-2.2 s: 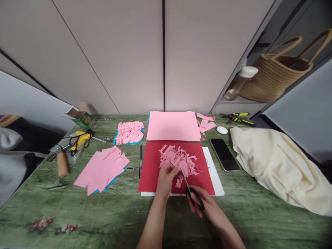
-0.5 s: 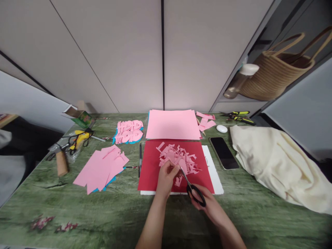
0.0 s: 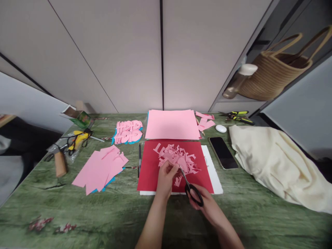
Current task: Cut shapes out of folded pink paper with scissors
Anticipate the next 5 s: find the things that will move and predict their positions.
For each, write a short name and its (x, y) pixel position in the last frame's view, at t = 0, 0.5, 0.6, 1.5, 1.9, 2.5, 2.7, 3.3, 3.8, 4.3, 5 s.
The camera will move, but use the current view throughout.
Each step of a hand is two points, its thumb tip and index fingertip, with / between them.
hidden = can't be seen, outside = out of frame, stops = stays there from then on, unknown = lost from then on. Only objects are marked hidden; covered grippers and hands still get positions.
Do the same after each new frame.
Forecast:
black-handled scissors: (189, 187) (187, 185) (187, 185) (187, 184) (193, 177) (188, 178) (190, 179) (186, 178) (188, 184) (185, 190) (181, 189)
pink paper cutout with hearts: (176, 163) (174, 160) (174, 160) (174, 160) (172, 163) (169, 167) (169, 171) (168, 170) (170, 174) (172, 179) (172, 183)
left hand: (179, 164)/(176, 169) (180, 165)/(178, 170) (180, 165)/(178, 169) (182, 167)/(181, 171) (163, 159)/(163, 154) (170, 160)/(173, 157) (171, 161)/(173, 158) (169, 160)/(170, 156) (172, 163)/(171, 161) (172, 166)/(171, 164) (170, 165)/(168, 164)
right hand: (188, 188)/(192, 199) (188, 186)/(185, 194) (187, 186)/(184, 194) (184, 185)/(181, 190) (190, 180)/(194, 186) (187, 180)/(196, 187) (189, 183)/(198, 188) (186, 182)/(193, 188) (187, 187)/(193, 195) (185, 193)/(187, 202) (180, 191)/(181, 200)

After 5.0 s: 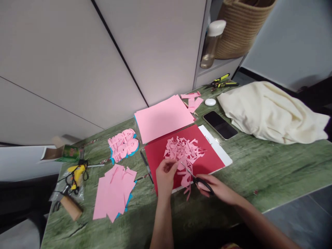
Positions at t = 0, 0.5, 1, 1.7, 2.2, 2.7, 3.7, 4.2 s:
black-handled scissors: (196, 180) (196, 179) (196, 180) (196, 181) (195, 181) (191, 181) stops
pink paper cutout with hearts: (186, 178) (187, 180) (189, 181) (190, 182) (188, 180) (194, 178) stops
right hand: (196, 183)/(200, 189) (195, 182)/(197, 188) (194, 183)/(193, 188) (193, 182)/(190, 187) (191, 182)/(188, 187) (193, 182)/(194, 189) unknown

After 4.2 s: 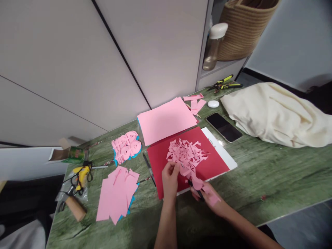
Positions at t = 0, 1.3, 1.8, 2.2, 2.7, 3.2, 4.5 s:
black-handled scissors: (192, 185) (193, 182) (192, 182) (192, 181) (197, 191) (210, 143) (202, 140)
pink paper cutout with hearts: (197, 182) (197, 171) (197, 170) (197, 170) (170, 164) (165, 163) (162, 157)
left hand: (178, 164)/(179, 169) (181, 164)/(182, 169) (181, 165)/(183, 169) (181, 164)/(182, 169) (159, 163)/(162, 166) (154, 164)/(156, 167) (151, 161)/(153, 162)
right hand: (196, 186)/(197, 196) (191, 184)/(193, 191) (190, 184)/(193, 192) (189, 184)/(193, 191) (198, 200)/(205, 206) (214, 146)/(218, 143) (177, 170)/(173, 167)

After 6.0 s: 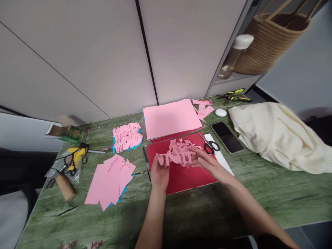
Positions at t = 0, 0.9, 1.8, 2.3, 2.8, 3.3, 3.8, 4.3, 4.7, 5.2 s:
pink paper cutout with hearts: (174, 158) (179, 165) (174, 159) (172, 156) (177, 179) (176, 177) (168, 158) stops
left hand: (158, 156)/(160, 160) (181, 166)/(178, 161) (180, 166)/(171, 153) (178, 166)/(169, 154) (181, 176)/(182, 175) (178, 170)/(176, 169) (177, 163)/(169, 156) (172, 160)/(166, 156) stops
right hand: (197, 158)/(189, 150) (184, 163)/(181, 149) (181, 163)/(180, 149) (181, 163)/(182, 149) (186, 161)/(179, 156) (184, 165)/(184, 164) (181, 162)/(181, 160) (180, 162)/(179, 152) (180, 161)/(180, 155) (181, 160)/(181, 155)

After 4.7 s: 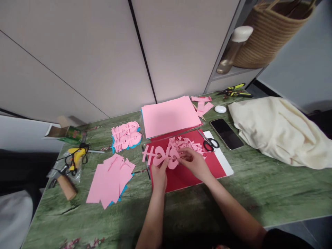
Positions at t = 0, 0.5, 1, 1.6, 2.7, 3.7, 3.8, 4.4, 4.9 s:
pink paper cutout with hearts: (163, 156) (163, 155) (163, 155) (179, 148) (170, 153) (170, 151) (169, 154) (166, 153) (166, 166)
left hand: (168, 158)/(163, 154) (167, 157)/(162, 153) (167, 158)/(164, 154) (162, 156)/(158, 154) (173, 165)/(175, 154) (169, 159)/(164, 152) (168, 159)/(161, 150) (164, 157)/(158, 151) (163, 164)/(160, 157)
right hand: (178, 159)/(177, 153) (178, 158)/(178, 153) (178, 160)/(176, 153) (188, 154)/(185, 153) (179, 168)/(183, 170) (184, 158)/(186, 160) (183, 160)/(184, 160) (186, 154)/(186, 154) (182, 160)/(180, 155)

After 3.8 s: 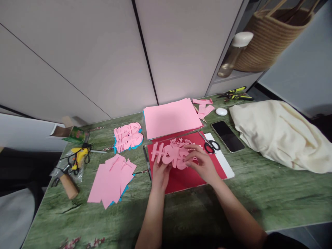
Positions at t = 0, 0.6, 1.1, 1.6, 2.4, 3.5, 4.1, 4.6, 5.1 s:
pink paper cutout with hearts: (171, 155) (168, 154) (167, 166) (170, 158) (180, 156) (175, 163) (182, 173) (178, 177) (173, 179)
left hand: (169, 160)/(163, 151) (166, 158)/(160, 152) (164, 165)/(161, 158) (162, 162)/(162, 152) (167, 163)/(164, 153) (160, 163)/(156, 154) (167, 174)/(167, 169) (162, 172)/(162, 170) (159, 174)/(157, 168)
right hand: (185, 161)/(185, 161) (187, 155)/(187, 155) (183, 161)/(182, 156) (185, 160)/(184, 148) (194, 158)/(192, 145) (190, 161)/(186, 148) (195, 171)/(190, 157) (194, 175)/(187, 161) (186, 174)/(180, 161)

